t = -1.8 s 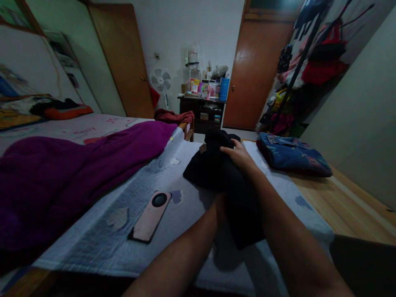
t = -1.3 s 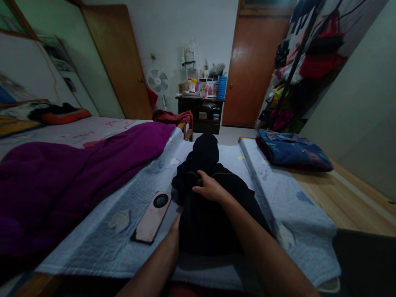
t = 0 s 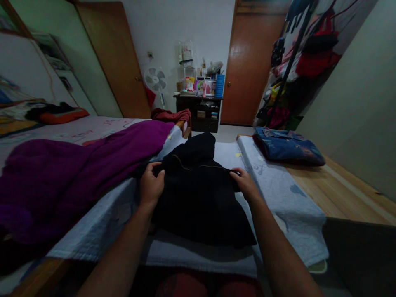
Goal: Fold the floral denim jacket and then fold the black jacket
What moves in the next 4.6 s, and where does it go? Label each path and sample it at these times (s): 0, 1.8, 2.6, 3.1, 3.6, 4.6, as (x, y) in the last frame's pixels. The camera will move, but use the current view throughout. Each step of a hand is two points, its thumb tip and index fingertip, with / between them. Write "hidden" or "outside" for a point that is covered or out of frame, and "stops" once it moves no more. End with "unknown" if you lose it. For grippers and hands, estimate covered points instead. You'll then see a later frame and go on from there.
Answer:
black jacket: (199, 191) (204, 195) (207, 196) (204, 194) (208, 190) (211, 187)
left hand: (164, 170)/(161, 164) (167, 170)/(169, 163) (185, 163)/(187, 156) (177, 164)/(178, 163) (182, 170)/(183, 168) (194, 144)/(193, 141)
right hand: (231, 172)/(230, 172) (272, 166)/(273, 164) (236, 166)/(238, 167) (242, 170)/(242, 168) (262, 146)/(265, 149) (233, 154)/(231, 155)

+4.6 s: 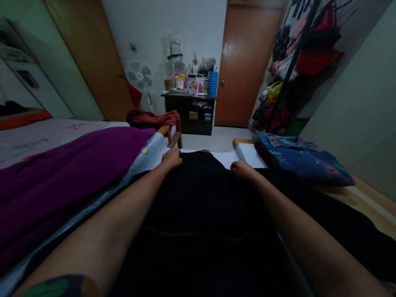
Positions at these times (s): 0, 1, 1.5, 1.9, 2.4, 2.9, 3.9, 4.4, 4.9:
black jacket: (204, 224) (205, 219) (203, 219) (203, 212) (204, 211) (204, 208) stops
left hand: (180, 160)/(180, 154) (181, 172)/(186, 165) (173, 172)/(175, 170) unknown
right hand: (233, 172)/(230, 172) (237, 166)/(237, 161) (249, 166)/(245, 165) (241, 144)/(240, 145) (233, 153)/(232, 149) (218, 160)/(224, 151) (232, 157)/(232, 156) (219, 156)/(225, 146) (216, 168)/(218, 163)

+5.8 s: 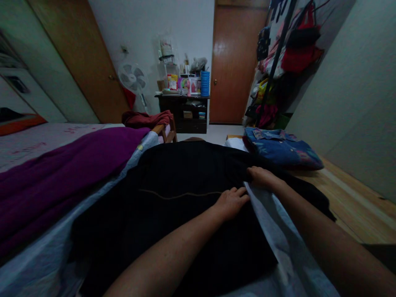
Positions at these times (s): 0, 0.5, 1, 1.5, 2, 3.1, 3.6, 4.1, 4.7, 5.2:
black jacket: (189, 202) (192, 199) (194, 198) (199, 197) (200, 197) (190, 201) (189, 205) (187, 209) (191, 202) (193, 200)
left hand: (242, 203)/(252, 198) (240, 192)/(249, 188) (232, 189)/(235, 175) (193, 185)/(188, 175) unknown
right hand: (254, 180)/(248, 177) (264, 154)/(263, 151) (243, 150)/(245, 149) (244, 144)/(243, 141) (211, 157)/(216, 149) (193, 189)/(196, 178) (187, 211)/(187, 199) (188, 211)/(187, 200) (189, 211)/(186, 200) (188, 215)/(187, 202)

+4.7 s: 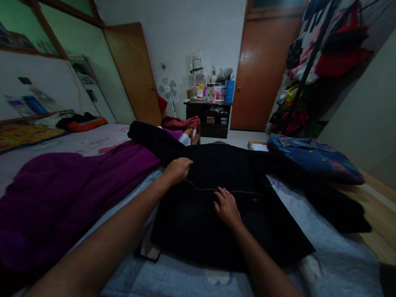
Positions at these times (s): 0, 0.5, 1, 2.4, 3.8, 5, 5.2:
left hand: (188, 168)/(194, 164) (178, 186)/(179, 177) (177, 191)/(173, 181) (163, 207)/(169, 187) (203, 250)/(217, 237) (215, 248)/(222, 246) (217, 264)/(224, 258)
right hand: (216, 202)/(214, 193) (215, 205)/(214, 195) (193, 253)/(189, 221) (215, 272)/(212, 231) (296, 256)/(277, 216) (334, 247)/(309, 228) (319, 239)/(304, 225)

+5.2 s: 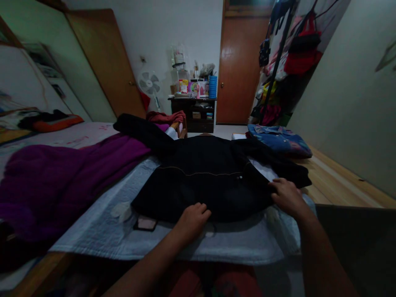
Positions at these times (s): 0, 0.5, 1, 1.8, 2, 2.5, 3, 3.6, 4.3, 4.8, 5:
left hand: (204, 221)/(209, 217) (168, 171)/(167, 167) (168, 169)/(163, 163) (197, 178)/(194, 169) (195, 175)/(193, 169) (171, 157)/(173, 156) (169, 149)/(172, 147) (183, 155)/(179, 152) (190, 147)/(185, 145) (205, 146)/(202, 143) (205, 146)/(201, 142)
right hand: (275, 192)/(267, 185) (198, 183)/(200, 173) (198, 185)/(200, 175) (202, 165)/(203, 169) (203, 163)/(205, 158) (205, 166)/(208, 161) unknown

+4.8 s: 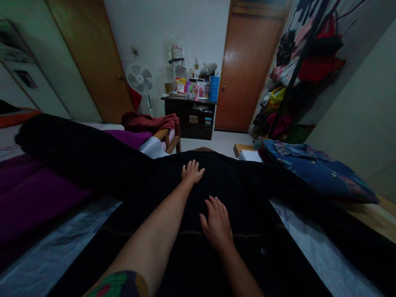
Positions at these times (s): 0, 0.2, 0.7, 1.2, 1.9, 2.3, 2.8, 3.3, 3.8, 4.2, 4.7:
black jacket: (201, 224) (199, 225) (199, 225) (199, 225) (199, 239) (198, 244) (200, 246) (199, 245) (198, 246) (198, 239) (199, 241)
left hand: (203, 168)/(198, 163) (203, 168)/(197, 161) (194, 178)/(188, 170) (189, 194)/(188, 183) outside outside outside outside outside outside outside

